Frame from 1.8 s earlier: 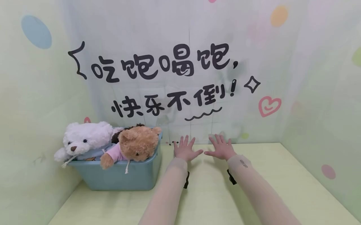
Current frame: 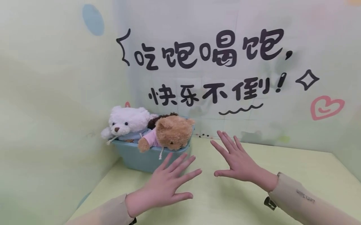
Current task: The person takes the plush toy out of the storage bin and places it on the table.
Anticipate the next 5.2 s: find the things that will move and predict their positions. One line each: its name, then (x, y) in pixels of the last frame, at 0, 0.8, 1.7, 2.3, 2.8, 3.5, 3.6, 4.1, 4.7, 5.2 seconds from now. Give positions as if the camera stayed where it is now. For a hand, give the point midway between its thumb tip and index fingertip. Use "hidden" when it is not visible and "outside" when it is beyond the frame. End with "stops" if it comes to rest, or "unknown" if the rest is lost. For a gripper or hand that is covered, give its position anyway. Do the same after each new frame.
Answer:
tan teddy bear in pink hoodie: (166, 139) (166, 139) (160, 135) (161, 131) (165, 120) (169, 104) (170, 102) (185, 90) (211, 91) (235, 93)
left hand: (191, 182) (135, 147) (141, 148) (141, 148) (142, 147) stops
right hand: (207, 157) (168, 144) (157, 127) (156, 118) (160, 105) (165, 88) (166, 85) (181, 74) (207, 74) (232, 76)

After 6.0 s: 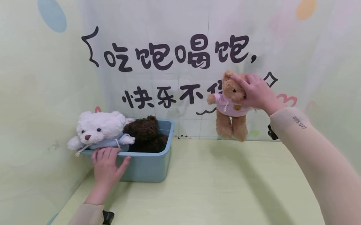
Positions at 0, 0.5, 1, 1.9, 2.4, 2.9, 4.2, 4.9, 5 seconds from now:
tan teddy bear in pink hoodie: (231, 106) (232, 118) (231, 124) (229, 135) (234, 134) (234, 135) (235, 136) stops
right hand: (228, 90) (226, 103) (225, 110) (222, 126) (227, 124) (225, 127) (229, 122) (228, 110) (223, 106)

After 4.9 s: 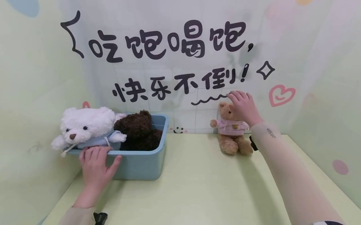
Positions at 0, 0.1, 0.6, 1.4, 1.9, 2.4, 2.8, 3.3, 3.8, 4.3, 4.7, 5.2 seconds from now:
white teddy bear in blue hoodie: (90, 134) (90, 134) (90, 134) (90, 134) (90, 134) (93, 135) (97, 134) (102, 135) (103, 134) (105, 136) (107, 135) (110, 131)
right hand: (223, 101) (219, 98) (180, 95) (114, 105) (75, 126) (72, 136) (75, 125) (81, 123) (86, 119) (88, 120) (92, 117) (98, 111)

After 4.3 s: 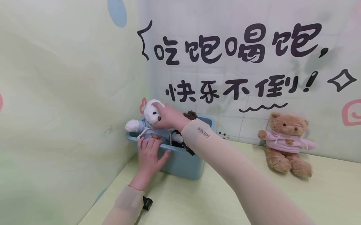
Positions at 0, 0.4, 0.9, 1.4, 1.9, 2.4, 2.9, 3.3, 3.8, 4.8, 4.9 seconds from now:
white teddy bear in blue hoodie: (156, 130) (158, 129) (161, 126) (166, 122) (176, 112) (186, 106) (185, 109) (186, 108) (192, 98) (240, 84) (245, 86)
right hand: (148, 115) (151, 113) (157, 108) (162, 101) (176, 89) (183, 82) (182, 86) (183, 86) (186, 75) (235, 58) (239, 60)

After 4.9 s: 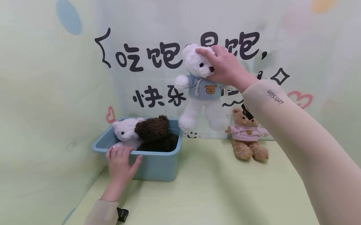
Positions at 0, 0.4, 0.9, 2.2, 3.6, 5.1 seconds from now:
white teddy bear in blue hoodie: (205, 88) (211, 100) (209, 114) (208, 133) (206, 133) (187, 131)
right hand: (196, 65) (203, 80) (200, 97) (197, 122) (198, 124) (148, 120)

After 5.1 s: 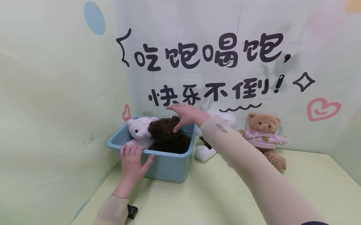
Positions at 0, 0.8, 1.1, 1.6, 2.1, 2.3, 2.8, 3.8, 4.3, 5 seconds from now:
dark brown teddy bear: (169, 136) (169, 136) (168, 137) (167, 139) (169, 139) (169, 139) (171, 132) (177, 114) (178, 114) (182, 95)
right hand: (165, 119) (163, 126) (162, 129) (159, 132) (163, 135) (163, 136) (161, 121) (169, 94) (168, 96) (177, 74)

